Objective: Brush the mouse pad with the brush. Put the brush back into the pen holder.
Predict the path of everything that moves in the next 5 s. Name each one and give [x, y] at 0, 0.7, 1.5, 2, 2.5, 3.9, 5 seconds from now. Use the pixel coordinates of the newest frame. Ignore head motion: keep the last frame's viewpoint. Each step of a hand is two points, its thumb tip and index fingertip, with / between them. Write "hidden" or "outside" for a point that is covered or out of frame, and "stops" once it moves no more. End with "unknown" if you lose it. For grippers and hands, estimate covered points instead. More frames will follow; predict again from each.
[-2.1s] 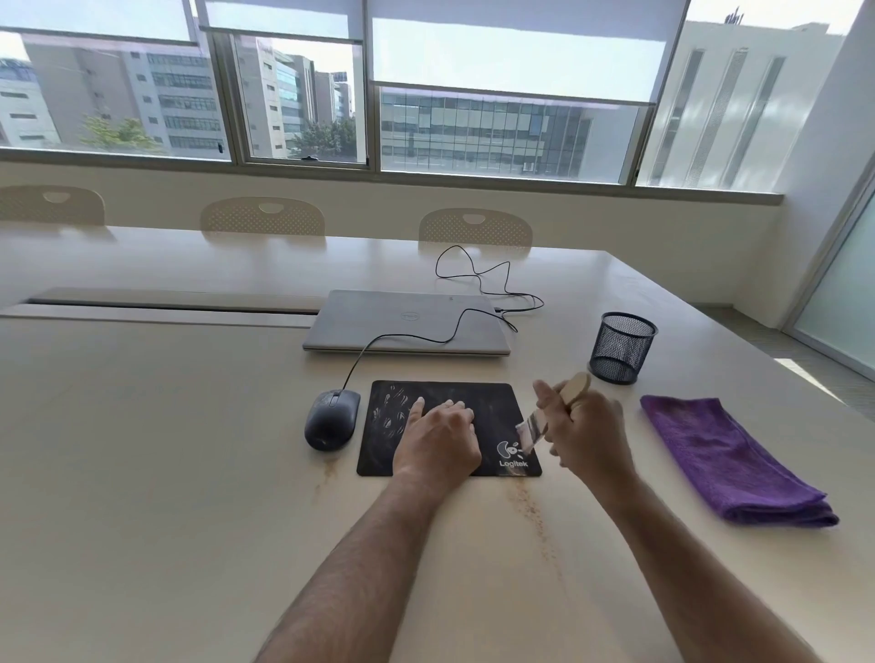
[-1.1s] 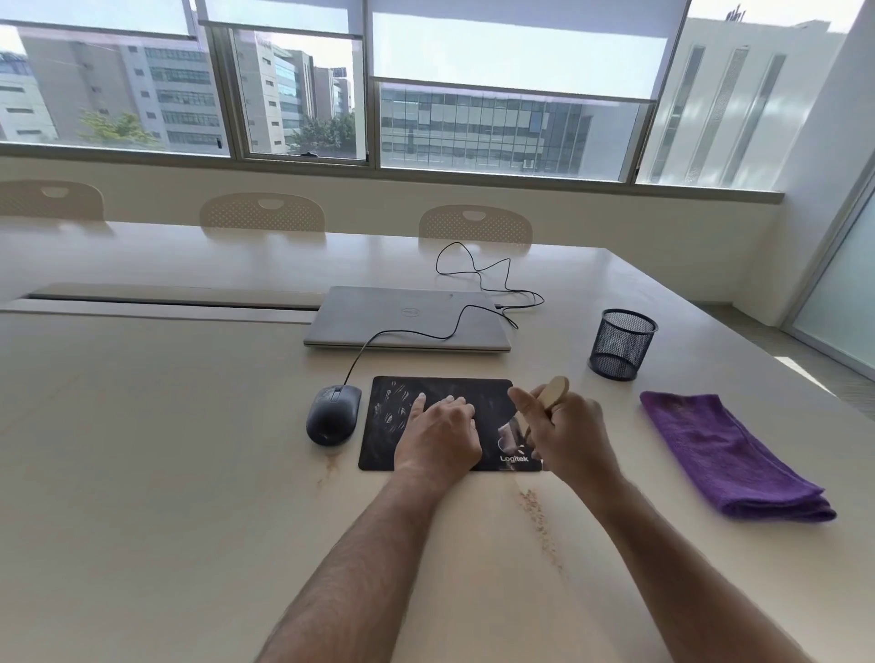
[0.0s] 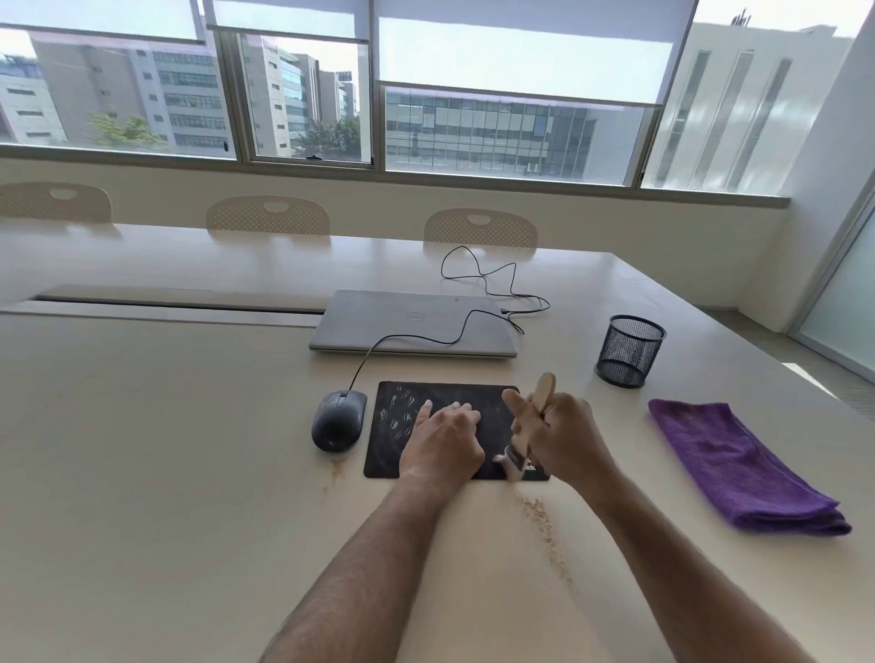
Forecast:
wooden-handled brush: [529, 422] [526, 391] [532, 389] [553, 416] [579, 394] [627, 335] [634, 339]
left hand: [466, 426]/[478, 417] [470, 422]/[477, 421] [471, 422]/[477, 423] [474, 421]/[478, 424] [474, 420]/[475, 428] [521, 398]/[501, 371] [522, 398]/[506, 379]
right hand: [509, 387]/[521, 432] [522, 368]/[522, 400] [521, 375]/[526, 403] [542, 395]/[546, 424] [568, 373]/[568, 400] [627, 323]/[633, 295] [650, 318]/[666, 306]

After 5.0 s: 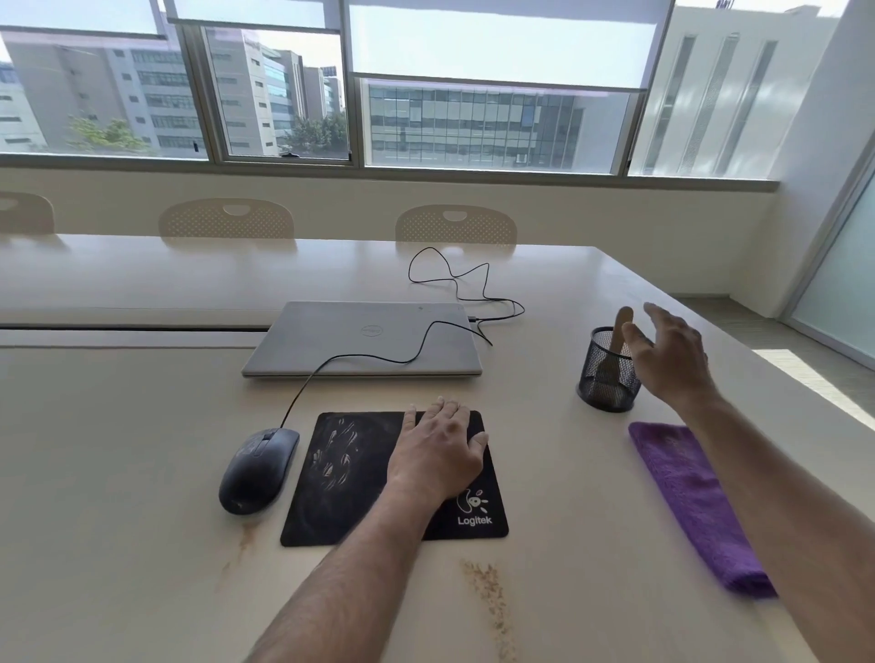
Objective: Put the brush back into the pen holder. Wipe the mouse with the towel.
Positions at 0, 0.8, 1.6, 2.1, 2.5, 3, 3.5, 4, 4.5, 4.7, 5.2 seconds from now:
purple towel: [700, 506] [726, 526] [722, 522] [560, 458] [322, 419] [209, 446] [205, 441] [223, 458] [219, 462] [226, 449] [221, 445]
left hand: [481, 428]/[466, 403] [465, 433]/[463, 436] [468, 436]/[463, 416] [296, 398]/[296, 384] [234, 508]/[215, 385] [246, 493]/[198, 373] [270, 488]/[210, 478] [276, 475]/[221, 485] [277, 475]/[238, 479] stops
right hand: [627, 328]/[645, 313] [645, 469]/[668, 429] [681, 449]/[684, 440] [577, 389]/[577, 377] [406, 379]/[348, 350] [305, 411]/[246, 399] [313, 408]/[262, 389] [324, 441]/[255, 432] [314, 449]/[245, 454] [306, 430]/[242, 434] [298, 422]/[227, 438]

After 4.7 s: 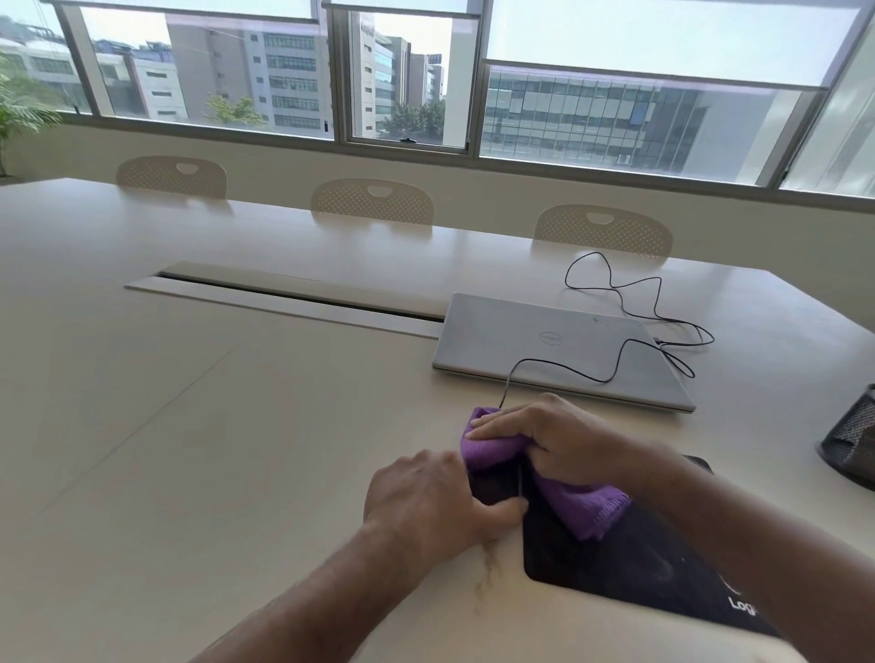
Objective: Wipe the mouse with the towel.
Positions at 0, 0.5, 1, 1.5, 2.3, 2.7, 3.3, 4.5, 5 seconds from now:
purple towel: [547, 477] [542, 473] [548, 479] [548, 486] [558, 492] [593, 522] [555, 505] [565, 551] [778, 473]
black wired mouse: [492, 477] [491, 478] [492, 483] [494, 487] [491, 477] [482, 469] [471, 485] [471, 485] [483, 480]
left hand: [525, 498]/[463, 486] [523, 497]/[462, 483] [523, 497]/[466, 482] [524, 498]/[469, 479] [525, 501]/[461, 501] [537, 512]/[456, 503] [432, 460]/[495, 437] [434, 455]/[496, 437] [442, 461]/[491, 437]
right hand: [541, 449]/[467, 438] [532, 438]/[453, 439] [542, 450]/[463, 448] [543, 453]/[460, 452] [543, 458]/[474, 431] [569, 482]/[499, 472] [529, 510]/[470, 464] [557, 546]/[486, 509] [755, 433]/[743, 398]

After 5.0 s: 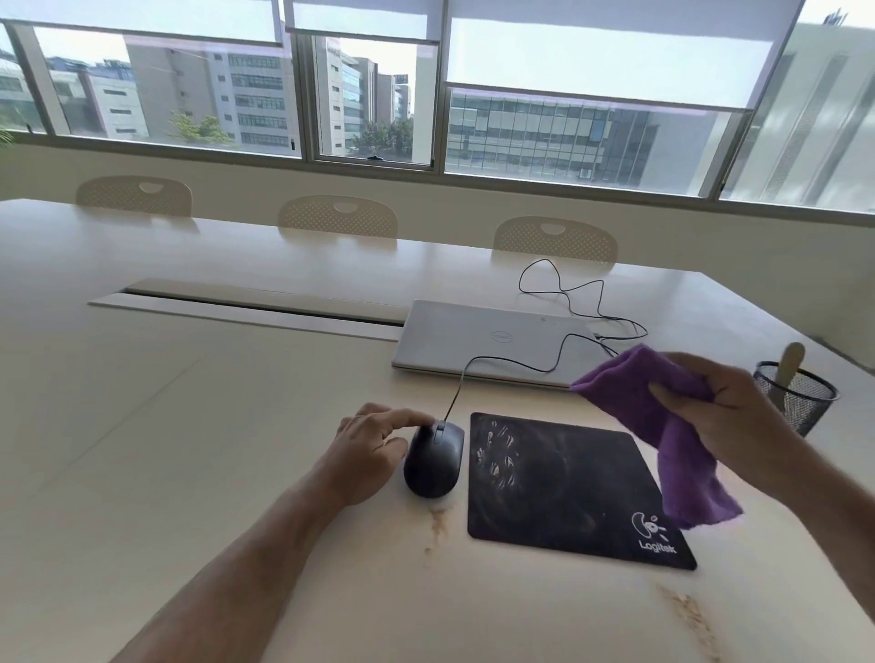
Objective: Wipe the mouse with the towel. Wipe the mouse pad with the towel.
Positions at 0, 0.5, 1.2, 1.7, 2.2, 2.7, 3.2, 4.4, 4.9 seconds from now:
purple towel: [663, 428] [646, 470] [631, 476] [613, 474] [609, 475] [598, 473] [589, 454] [572, 437] [583, 454]
black wired mouse: [433, 458] [459, 465] stops
left hand: [396, 443]/[439, 419] [481, 479]/[468, 414] [522, 517]/[506, 428] [522, 520]/[505, 430] [519, 522]/[505, 431] [518, 520]/[505, 402] [520, 519]/[503, 390] [520, 517]/[491, 376] [518, 520]/[490, 378]
right hand: [650, 399]/[631, 368] [624, 490]/[576, 446] [636, 472]/[568, 427] [549, 490]/[529, 472] [541, 482]/[529, 473] [528, 471]/[517, 462] [516, 451]/[505, 444] [502, 431]/[491, 423] [516, 458]/[505, 450]

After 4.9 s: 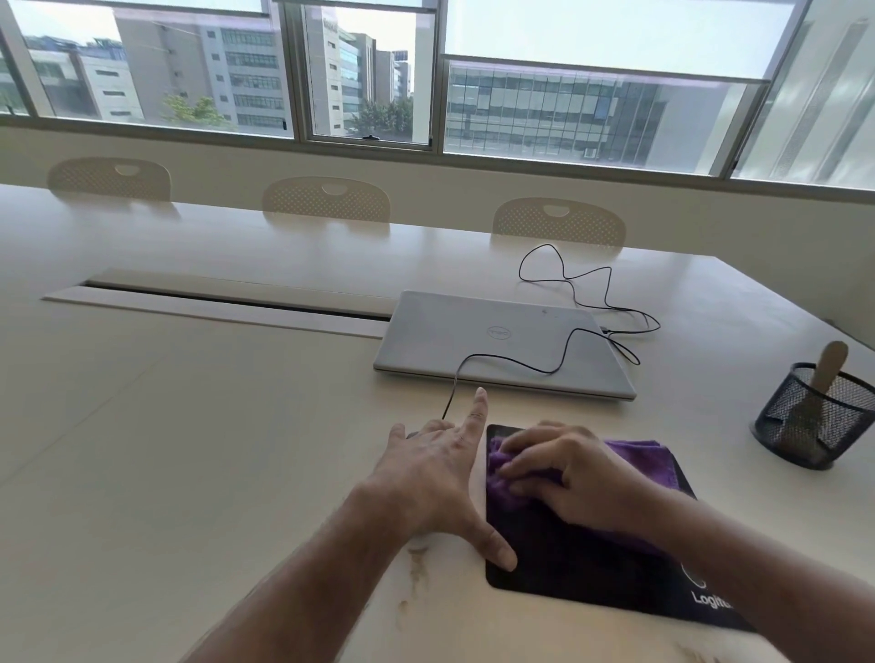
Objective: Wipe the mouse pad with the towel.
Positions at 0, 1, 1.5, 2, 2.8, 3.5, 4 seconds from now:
purple towel: [591, 478] [589, 476] [592, 448] [605, 459] [588, 510] [767, 522] [633, 472]
left hand: [512, 560]/[482, 386] [513, 560]/[481, 387] [512, 559]/[497, 424] [530, 498]/[505, 431] [489, 450]/[499, 426] [513, 511]/[502, 429] [504, 545]/[502, 429]
right hand: [511, 481]/[499, 472] [519, 511]/[507, 503] [522, 414]/[509, 397] [525, 466]/[509, 439] [526, 548]/[499, 516] [653, 480]/[647, 464] [541, 435]/[546, 421]

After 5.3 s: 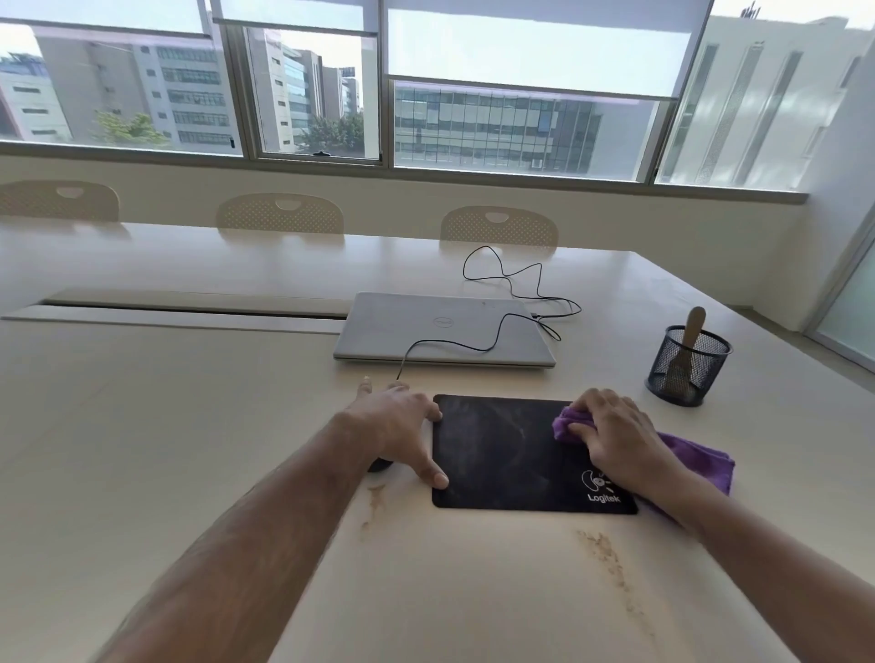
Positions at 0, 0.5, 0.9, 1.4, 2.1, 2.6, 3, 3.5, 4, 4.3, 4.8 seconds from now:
purple towel: [654, 454] [623, 471] [698, 481] [485, 453] [448, 465] [453, 476] [473, 496] [580, 507] [723, 522] [784, 570] [700, 601]
black wired mouse: [379, 463] [377, 449] [376, 439] [375, 425] hidden hidden [352, 415] stops
black Logitek mouse pad: [526, 452] [526, 452] [526, 452] [526, 452] [526, 452] [526, 452] [526, 452] [526, 452] [526, 452] [526, 452] [502, 451]
left hand: [446, 489]/[440, 414] [445, 485]/[439, 425] [445, 463]/[426, 396] [390, 417]/[384, 397] [395, 412]/[405, 403] [436, 429]/[430, 422] [454, 452]/[453, 418] [455, 450]/[448, 419] [443, 449]/[434, 449] [432, 447]/[427, 437] [447, 456]/[440, 432]
right hand: [568, 428]/[573, 416] [545, 460]/[543, 445] [606, 463]/[599, 436] [420, 462]/[401, 442] [371, 496]/[354, 478] [375, 518]/[353, 492] [407, 556]/[370, 536] [530, 564]/[495, 557] [640, 545]/[609, 528] [659, 510]/[638, 499] [577, 538]/[558, 520]

